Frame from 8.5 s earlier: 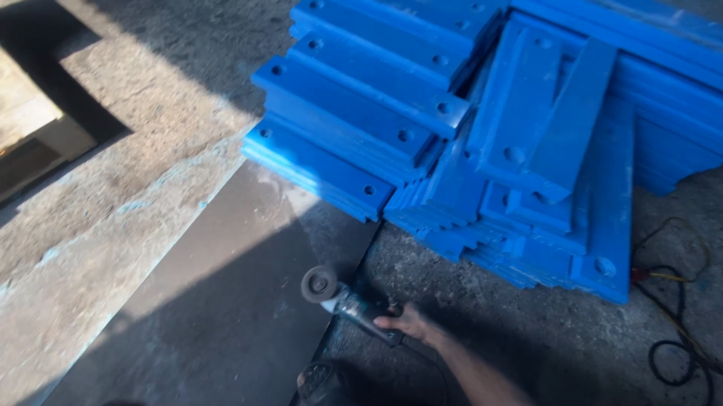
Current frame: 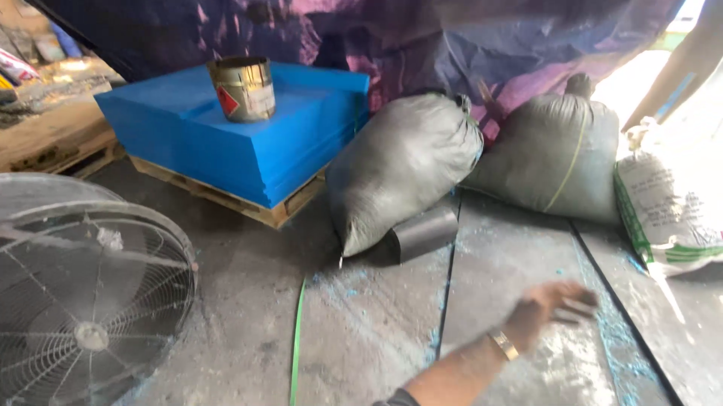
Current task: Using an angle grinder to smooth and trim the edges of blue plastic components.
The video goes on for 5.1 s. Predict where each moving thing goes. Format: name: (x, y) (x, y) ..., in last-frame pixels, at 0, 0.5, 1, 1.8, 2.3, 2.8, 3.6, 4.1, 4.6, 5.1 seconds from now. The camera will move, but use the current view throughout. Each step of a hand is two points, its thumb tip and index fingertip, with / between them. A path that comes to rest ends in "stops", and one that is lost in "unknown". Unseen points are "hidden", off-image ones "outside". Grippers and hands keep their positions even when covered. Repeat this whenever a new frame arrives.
tapered blue plastic piece: (339, 82) (362, 137) hidden hidden hidden hidden hidden hidden hidden hidden
left hand: (564, 280)/(585, 292) outside outside outside unknown

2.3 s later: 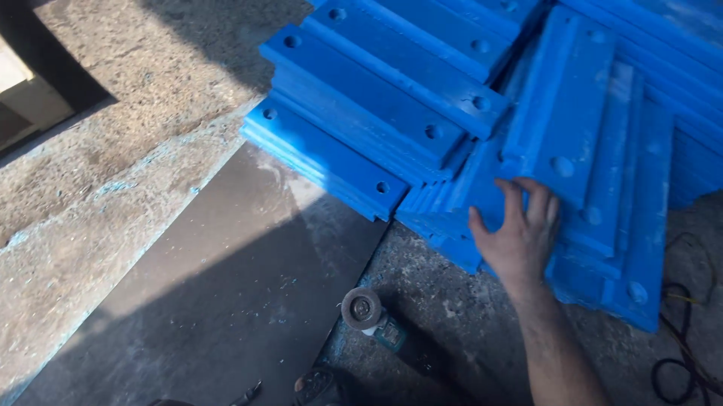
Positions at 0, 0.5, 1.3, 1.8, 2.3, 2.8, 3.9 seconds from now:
angle grinder: (386, 330) (386, 330) (386, 330) (409, 322) (378, 319) (256, 327) (341, 256)
blue plastic plank with holes: (571, 107) (576, 146) outside (176, 381) (167, 381) (165, 396) (165, 396)
right hand: (474, 216)/(498, 187) (556, 225)/(581, 195) (284, 322)/(269, 279) (416, 339)/(425, 310) (379, 346)/(388, 323) (268, 357)/(260, 334) (365, 301)/(345, 228)

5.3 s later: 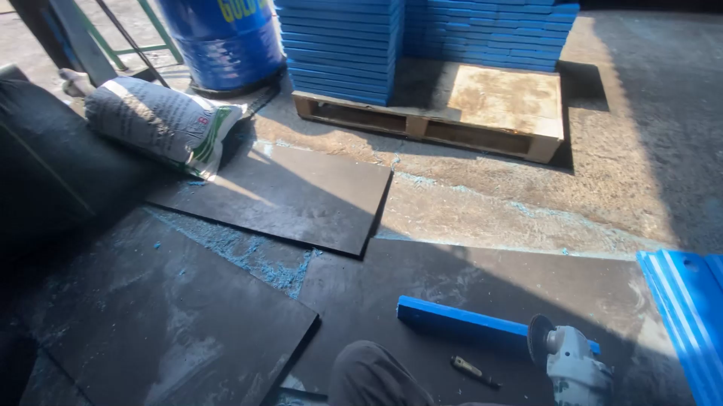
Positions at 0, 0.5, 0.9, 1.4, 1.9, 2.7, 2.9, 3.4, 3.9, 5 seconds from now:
angle grinder: hidden (568, 374) (585, 370) (571, 377) (571, 392) (587, 388) (579, 383) (580, 380) (554, 374) (597, 383)
blue plastic plank with holes: (495, 327) (495, 327) (495, 327) (495, 327) (495, 327) (495, 327) (469, 331) (453, 329) stops

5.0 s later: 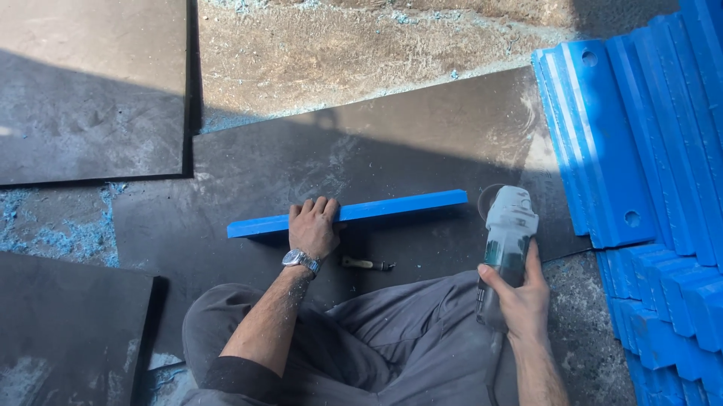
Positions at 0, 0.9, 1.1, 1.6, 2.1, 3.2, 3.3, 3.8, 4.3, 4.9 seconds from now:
angle grinder: (506, 248) (387, 253) (458, 246) (437, 240) (367, 257) (348, 263) (359, 255) (385, 252) (472, 241) (403, 247)
blue plastic plank with holes: (348, 213) (388, 206) (389, 207) (417, 198) (425, 199) stops
left hand: (334, 225)/(334, 205) (293, 226)/(297, 210) (298, 230)/(298, 212) (325, 235)/(324, 217) (324, 240)/(328, 216) (323, 241)/(325, 217) (325, 242)/(327, 217) stops
right hand: (480, 268)/(524, 233) (379, 288)/(411, 229) (430, 270)/(476, 231) (415, 274)/(452, 226) (363, 296)/(388, 234) (347, 306)/(366, 239) (355, 303)/(377, 239) (379, 297)/(404, 238) (457, 277)/(491, 231) (396, 287)/(422, 229)

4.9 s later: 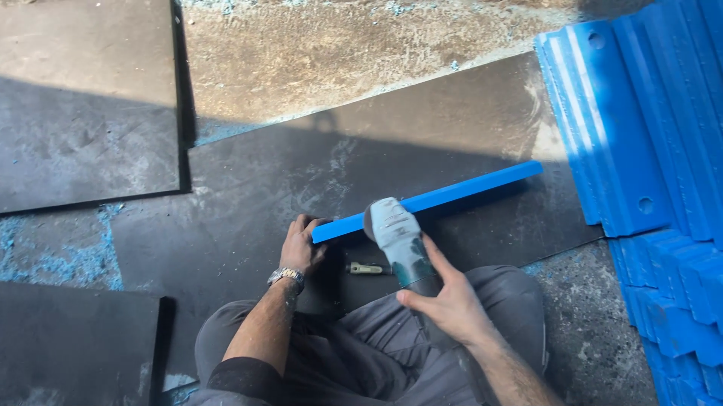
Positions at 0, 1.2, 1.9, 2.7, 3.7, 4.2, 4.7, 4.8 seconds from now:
angle grinder: (404, 255) (536, 236) (533, 226) (481, 219) (557, 277) (568, 358) (566, 391) (569, 396)
blue plastic plank with holes: (427, 201) (374, 191) (396, 200) (399, 198) (362, 237) (412, 336) (405, 320) (403, 319)
left hand: (325, 247)/(330, 222) (286, 229)/(285, 201) (317, 230)/(317, 214) (317, 230)/(318, 212) (298, 268)/(257, 240) (423, 353)/(412, 329) (428, 353)/(421, 335) (429, 354)/(422, 335)
right hand: (399, 298)/(423, 234) (514, 264)/(538, 239) (509, 243)/(539, 225) (467, 241)/(494, 216) (529, 310)/(547, 284) outside/(552, 363) outside/(562, 376) outside/(567, 380)

